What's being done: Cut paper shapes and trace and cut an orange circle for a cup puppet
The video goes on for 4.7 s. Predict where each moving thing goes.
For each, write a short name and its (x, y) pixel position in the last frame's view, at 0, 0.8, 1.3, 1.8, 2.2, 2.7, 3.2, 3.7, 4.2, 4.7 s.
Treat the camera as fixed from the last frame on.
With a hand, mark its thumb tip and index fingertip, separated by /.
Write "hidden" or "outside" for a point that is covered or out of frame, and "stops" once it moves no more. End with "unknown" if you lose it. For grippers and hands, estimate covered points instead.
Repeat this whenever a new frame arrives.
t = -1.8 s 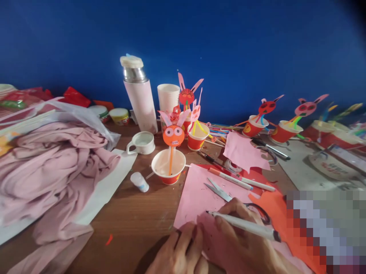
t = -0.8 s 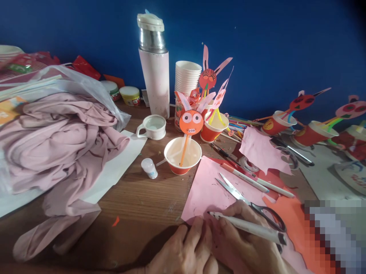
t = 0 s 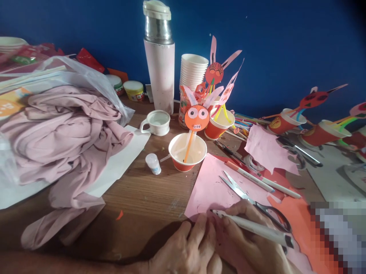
white marker pen with black tip: (253, 227) (252, 229) (256, 228) (258, 231) (259, 233) (255, 235) (259, 233) stops
left hand: (211, 248)/(209, 250) (215, 249)/(211, 248) (219, 248)/(212, 248) (221, 254)/(211, 249) (221, 254)/(213, 248) (221, 252)/(215, 243) (221, 256)/(214, 242) (222, 257)/(212, 249) (221, 262)/(209, 252) (223, 258)/(211, 247)

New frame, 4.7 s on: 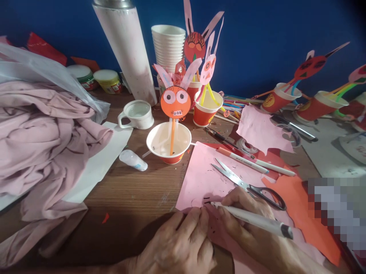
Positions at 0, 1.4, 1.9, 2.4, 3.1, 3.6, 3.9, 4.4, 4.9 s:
white marker pen with black tip: (252, 218) (250, 220) (252, 224) (254, 221) (253, 222) (256, 220) (282, 217) (279, 227) (261, 236)
left hand: (216, 246)/(205, 236) (216, 250)/(204, 238) (215, 251)/(205, 237) (216, 248)/(205, 237) (215, 250)/(206, 236) (213, 249)/(206, 237) (212, 248)/(204, 237) (211, 254)/(208, 243) (200, 269)/(196, 263)
right hand: (225, 203)/(227, 215) (217, 204)/(223, 213) (220, 207)/(225, 217) (223, 205)/(227, 216) (220, 206)/(225, 219) (226, 206)/(232, 217) (246, 198)/(241, 194) (245, 200)/(243, 196) (243, 212)/(226, 212)

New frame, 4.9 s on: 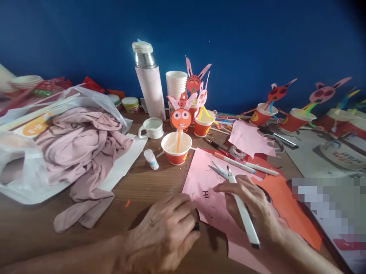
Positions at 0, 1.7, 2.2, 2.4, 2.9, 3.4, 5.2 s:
white marker pen with black tip: (242, 208) hidden (238, 206) (236, 205) (234, 203) (235, 206) (253, 206)
black marker cap: (196, 226) hidden hidden hidden (168, 180) (170, 177) (185, 174)

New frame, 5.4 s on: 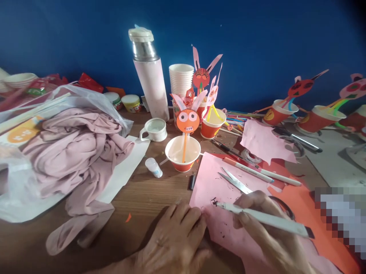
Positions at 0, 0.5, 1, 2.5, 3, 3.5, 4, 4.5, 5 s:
white marker pen with black tip: (264, 218) (244, 222) hidden (246, 226) (247, 226) (235, 234) (233, 233) (258, 231) (245, 226)
left hand: (207, 250)/(207, 225) (209, 256)/(208, 221) (210, 260)/(206, 223) (211, 255)/(208, 223) (210, 254)/(207, 223) (211, 251)/(205, 236) (203, 241)/(202, 233) stops
right hand: (241, 213)/(239, 216) (235, 218)/(228, 199) unknown

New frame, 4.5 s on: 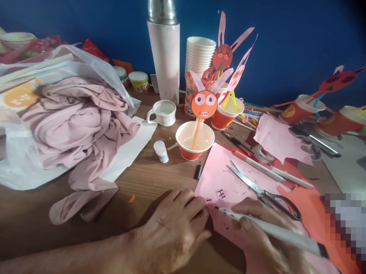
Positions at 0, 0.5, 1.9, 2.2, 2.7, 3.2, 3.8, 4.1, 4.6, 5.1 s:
white marker pen with black tip: (270, 229) (255, 222) (254, 222) (258, 221) (268, 222) (260, 222) (260, 220) (259, 221) stops
right hand: (234, 216)/(226, 209) (228, 211)/(220, 209) (228, 211)/(217, 214) (232, 205)/(227, 212) (238, 207)/(232, 214) (232, 210)/(223, 210) (232, 210)/(227, 212) (231, 211)/(224, 212) (227, 211)/(219, 209) (228, 211)/(222, 210)

